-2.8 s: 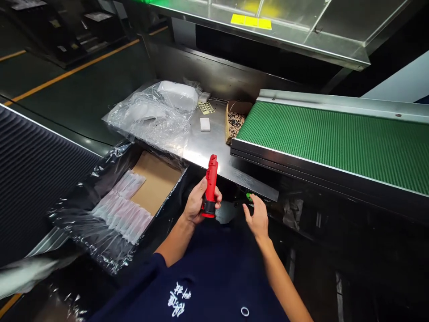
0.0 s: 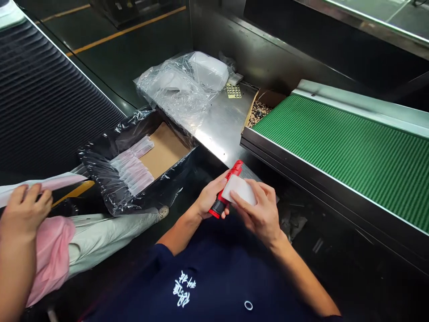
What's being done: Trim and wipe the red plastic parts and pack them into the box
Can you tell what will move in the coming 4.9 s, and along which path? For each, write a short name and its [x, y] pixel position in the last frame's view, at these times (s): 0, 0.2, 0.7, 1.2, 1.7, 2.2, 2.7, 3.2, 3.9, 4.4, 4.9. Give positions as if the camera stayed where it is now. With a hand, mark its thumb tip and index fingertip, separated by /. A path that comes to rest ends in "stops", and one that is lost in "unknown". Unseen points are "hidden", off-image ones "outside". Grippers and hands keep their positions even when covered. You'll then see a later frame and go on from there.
red plastic part with black end: [226, 190] [228, 192] [229, 195] [230, 202] [226, 197] [236, 193] [238, 196] [228, 189] [170, 176] [192, 168] [195, 189]
white sponge block: [239, 191] [254, 176] [246, 197] [262, 193] [250, 188] [288, 185] [262, 181] [253, 173] [217, 111] stops
green air blow gun: [248, 193] [248, 193] [248, 193] [248, 193] [248, 193] [248, 193] [248, 193] hidden hidden [248, 195] [232, 214]
left hand: [228, 178]/[232, 170] [229, 180]/[237, 172] [232, 184]/[239, 174] [236, 191]/[243, 178] [230, 186]/[238, 177] [239, 205]/[241, 180] [235, 201]/[243, 186] [225, 196]/[230, 181] [168, 175]/[172, 166] [190, 166]/[193, 156] [194, 185]/[197, 185]
right hand: [238, 200]/[230, 192] [245, 192]/[240, 182] [248, 204]/[239, 196] [266, 204]/[253, 193] [252, 200]/[246, 191] [284, 191]/[300, 174] [256, 191]/[254, 182] [249, 182]/[246, 176] [208, 143]/[210, 145] [250, 199]/[253, 195] [232, 220]/[236, 222]

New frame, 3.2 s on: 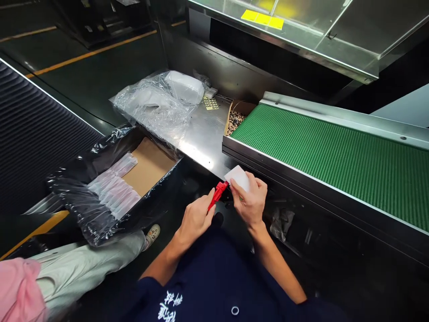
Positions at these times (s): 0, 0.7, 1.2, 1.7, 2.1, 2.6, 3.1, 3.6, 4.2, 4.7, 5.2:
red plastic part with black end: [215, 198] [157, 194] [178, 183] [185, 203] [196, 219] [193, 210] [195, 208] [190, 202] [187, 192] [188, 194] [213, 215]
white sponge block: [237, 179] [198, 123] stops
green air blow gun: hidden hidden [238, 201] [225, 223] [228, 222] [222, 226] [224, 215] [226, 222] [243, 205] [242, 199] [242, 199]
left hand: [213, 205]/[217, 190] [154, 193]/[158, 183] [176, 181]/[178, 171] [183, 199]/[187, 199] [198, 210]/[199, 213] [195, 202]/[196, 204] [197, 203]/[197, 204] [193, 200]/[194, 199] [191, 197]/[190, 187] [198, 202]/[191, 188] [192, 220]/[188, 207]
right hand: [234, 188]/[230, 183] [193, 155]/[195, 157] [240, 204]/[243, 200] [226, 229]/[230, 230] [226, 231]/[235, 231] [221, 234]/[230, 233] [223, 221]/[231, 222] [235, 229]/[233, 225] [244, 210]/[243, 202] [225, 210]/[229, 203] [204, 212]/[206, 213]

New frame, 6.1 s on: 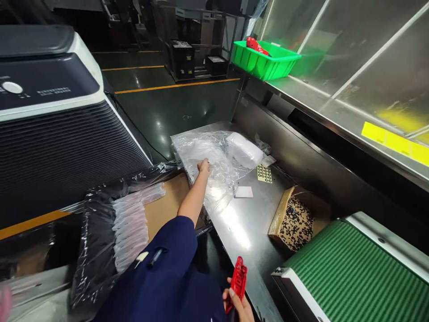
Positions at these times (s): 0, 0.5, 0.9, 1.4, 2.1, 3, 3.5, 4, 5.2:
white foam sleeve: hidden [218, 321] outside outside outside outside outside outside hidden
left hand: [210, 154]/[210, 157] outside/[192, 302] outside outside outside outside outside outside unknown

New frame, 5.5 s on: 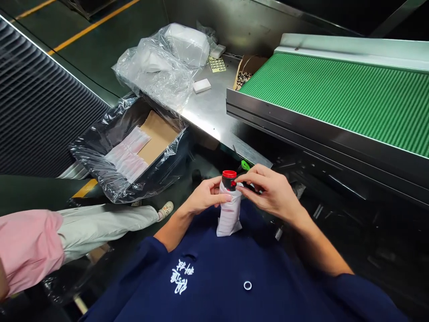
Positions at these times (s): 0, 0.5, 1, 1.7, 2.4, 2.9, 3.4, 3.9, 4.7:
red plastic part with black end: [229, 190] [248, 192] [254, 192] [253, 193] [245, 180] [239, 181] hidden hidden hidden
white foam sleeve: [229, 211] [238, 215] [242, 215] [242, 214] [238, 202] [244, 199] [226, 186] [201, 180] [184, 166]
left hand: [235, 200]/[234, 185] [251, 208]/[254, 200] [255, 207]/[258, 201] [254, 208]/[254, 202] [244, 189]/[234, 177] [238, 195]/[231, 194] [230, 184]/[218, 184] [198, 165]/[196, 162] [151, 140]/[151, 140]
right hand: [241, 186]/[235, 181] [258, 195]/[264, 195] [262, 193]/[272, 194] [294, 177]/[301, 177] [258, 189]/[258, 173] [251, 182]/[247, 180] [219, 197]/[216, 176] [201, 199]/[197, 182] [197, 179]/[195, 177]

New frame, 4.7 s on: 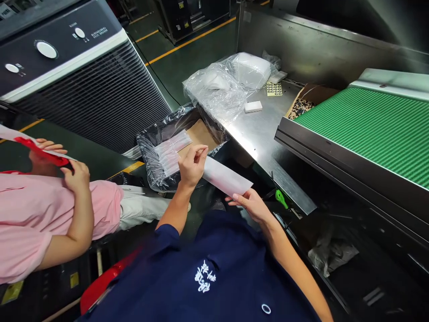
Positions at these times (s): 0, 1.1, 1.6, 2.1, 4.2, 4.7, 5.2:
white foam sleeve: [225, 178] [174, 122] [179, 127] [179, 134] hidden hidden hidden
left hand: [206, 149]/[204, 148] [180, 148]/[186, 154] [195, 139]/[194, 139] [189, 153]/[191, 152] unknown
right hand: [232, 194]/[228, 191] [198, 146]/[203, 156] [193, 151]/[198, 150] [192, 148]/[193, 151] outside outside unknown

